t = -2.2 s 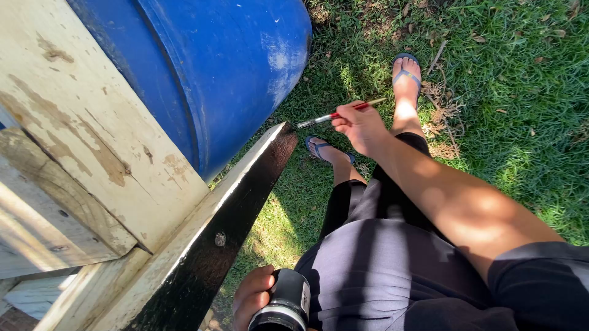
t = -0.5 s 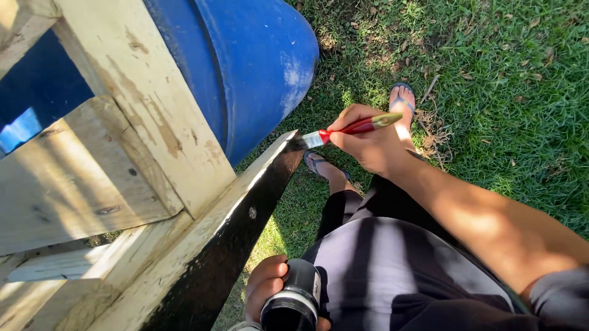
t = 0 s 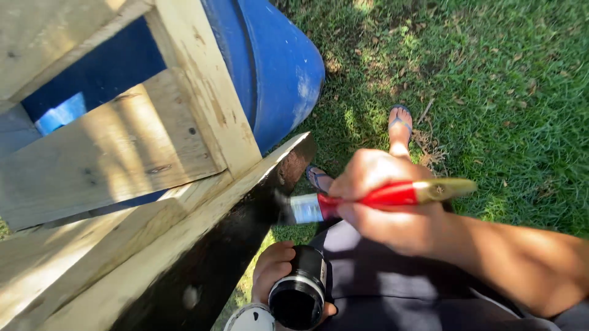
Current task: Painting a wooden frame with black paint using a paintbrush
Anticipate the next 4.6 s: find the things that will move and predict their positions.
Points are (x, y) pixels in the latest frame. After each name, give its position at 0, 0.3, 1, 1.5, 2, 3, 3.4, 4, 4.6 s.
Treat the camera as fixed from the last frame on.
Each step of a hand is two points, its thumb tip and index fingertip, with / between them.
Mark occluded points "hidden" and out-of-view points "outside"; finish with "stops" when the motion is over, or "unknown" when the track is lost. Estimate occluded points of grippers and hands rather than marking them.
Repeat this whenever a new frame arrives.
red-handled paintbrush: (368, 200) (333, 171) (352, 211) (356, 173) (397, 275) (377, 274) (434, 169) outside hidden
black paint jar with attached white lid: (297, 289) (283, 323) outside outside outside outside outside outside hidden
left hand: (333, 311)/(285, 266) outside/(268, 297) outside outside outside outside outside outside unknown
right hand: (343, 206)/(357, 210) (338, 169)/(346, 159) (339, 227)/(336, 224) (347, 190)/(346, 188) (359, 310)/(358, 325) (416, 295)/(385, 287) (431, 184)/(422, 185) outside unknown

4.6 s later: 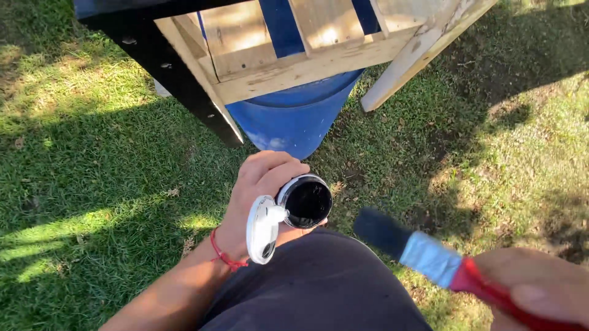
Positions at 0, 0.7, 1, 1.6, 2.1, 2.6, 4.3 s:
red-handled paintbrush: (308, 203) (339, 138) (366, 99) (416, 27) (361, 93) (269, 52) (221, 33)
black paint jar with attached white lid: (304, 200) (282, 131) (302, 113) (329, 113) (284, 146) (241, 185) hidden
left hand: (322, 219)/(306, 169) (288, 129)/(282, 102) (319, 120)/(294, 90) (363, 119)/(308, 93) (311, 149)/(268, 123) (277, 194)/(223, 163) unknown

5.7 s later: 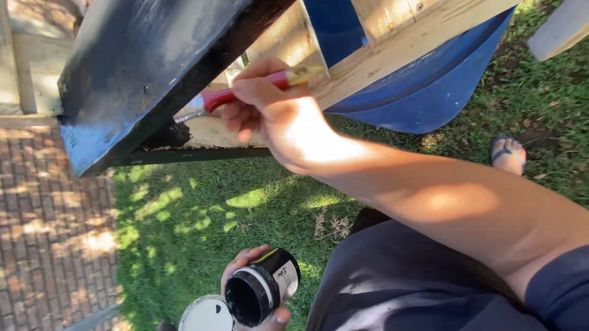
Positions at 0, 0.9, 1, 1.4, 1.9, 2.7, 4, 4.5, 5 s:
red-handled paintbrush: (235, 96) (258, 99) (279, 112) (258, 126) (291, 124) (248, 91) (294, 128) (278, 123) (271, 127)
black paint jar with attached white lid: (263, 286) (264, 288) (267, 295) (266, 300) (278, 295) (280, 306) (283, 309) (291, 308) (288, 312)
left hand: (282, 317)/(243, 260) (289, 312)/(255, 260) (294, 317)/(260, 264) (295, 321)/(257, 271) (306, 316)/(270, 265) (312, 328)/(267, 275) (317, 330)/(269, 279) (328, 329)/(275, 278) outside/(273, 282)
right hand: (246, 89)/(251, 93) (267, 96)/(262, 99) (281, 108)/(286, 104) (254, 124)/(256, 123) (298, 122)/(300, 115) (262, 82)/(258, 89) (294, 123)/(303, 117) (288, 113)/(289, 108) (269, 123)/(273, 117)

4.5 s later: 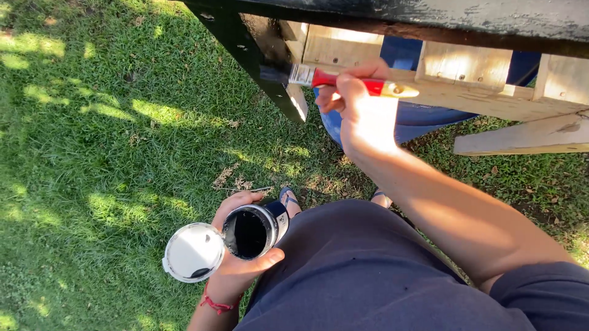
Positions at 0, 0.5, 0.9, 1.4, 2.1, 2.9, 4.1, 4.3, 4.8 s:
red-handled paintbrush: (333, 82) (347, 85) (352, 79) (341, 69) (327, 71) (324, 105) (356, 88) (329, 95) (325, 97)
black paint jar with attached white lid: (255, 229) (253, 231) (256, 231) (254, 228) (253, 227) (247, 237) (260, 237) (263, 238) (266, 238)
left hand: (280, 255)/(250, 200) (279, 257)/(248, 203) (282, 255)/(251, 202) (284, 247)/(253, 201) (279, 247)/(252, 200) (273, 253)/(245, 212) (286, 255)/(258, 211) (289, 258)/(261, 214) (292, 257)/(265, 214)
right hand: (347, 81)/(352, 77) (350, 81)/(356, 79) (357, 75)/(366, 70) (356, 69)/(365, 68) (330, 76)/(332, 71) (331, 106)/(332, 104) (363, 88)/(369, 87) (338, 94)/(338, 97) (326, 101)/(329, 98)

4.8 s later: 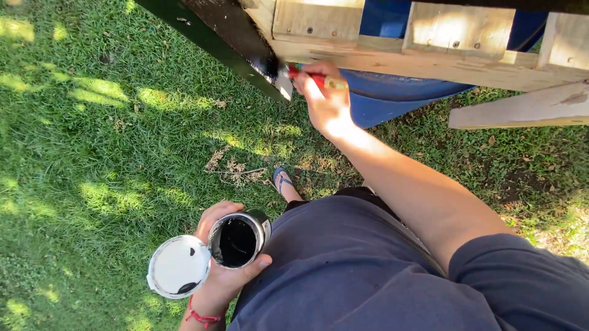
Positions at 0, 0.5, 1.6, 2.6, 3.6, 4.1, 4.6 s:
red-handled paintbrush: (302, 74) (305, 90) (384, 311) (261, 260) (354, 125) (318, 110) (304, 89)
black paint jar with attached white lid: (238, 238) (233, 234) (232, 222) (211, 232) (228, 196) (222, 208) (220, 219)
left hand: (267, 258)/(237, 212) (261, 254)/(232, 209) (262, 232)/(216, 192) (218, 232)/(201, 202) (255, 207)/(213, 172) (251, 218)/(215, 185) (248, 226)/(214, 198)
right hand: (303, 79)/(306, 75) (312, 86)/(313, 87) outside/(379, 282) (225, 285)/(238, 249) (364, 117)/(369, 123) (309, 114)/(310, 112) (305, 88)/(301, 86)

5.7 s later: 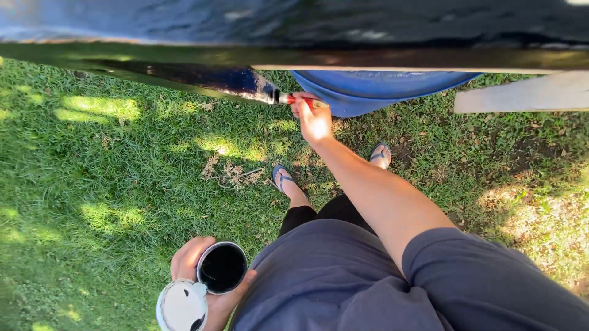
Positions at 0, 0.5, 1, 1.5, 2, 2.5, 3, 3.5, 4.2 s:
red-handled paintbrush: (296, 99) (303, 107) (313, 102) (311, 111) (312, 110) (313, 108) (297, 100) (305, 94) (313, 97)
left hand: (254, 273)/(212, 243) (256, 278)/(211, 252) (251, 283)/(207, 255) (254, 278)/(207, 247) (260, 268)/(216, 236) (259, 265)/(217, 235) (254, 269)/(211, 238) stops
right hand: (301, 103)/(295, 100) (304, 105)/(297, 106) (315, 100)/(310, 100) (301, 108)/(295, 111) (313, 85)/(305, 87) (306, 105)/(306, 118) (299, 101)/(293, 95) (314, 87)/(305, 89) (319, 90)/(308, 93)

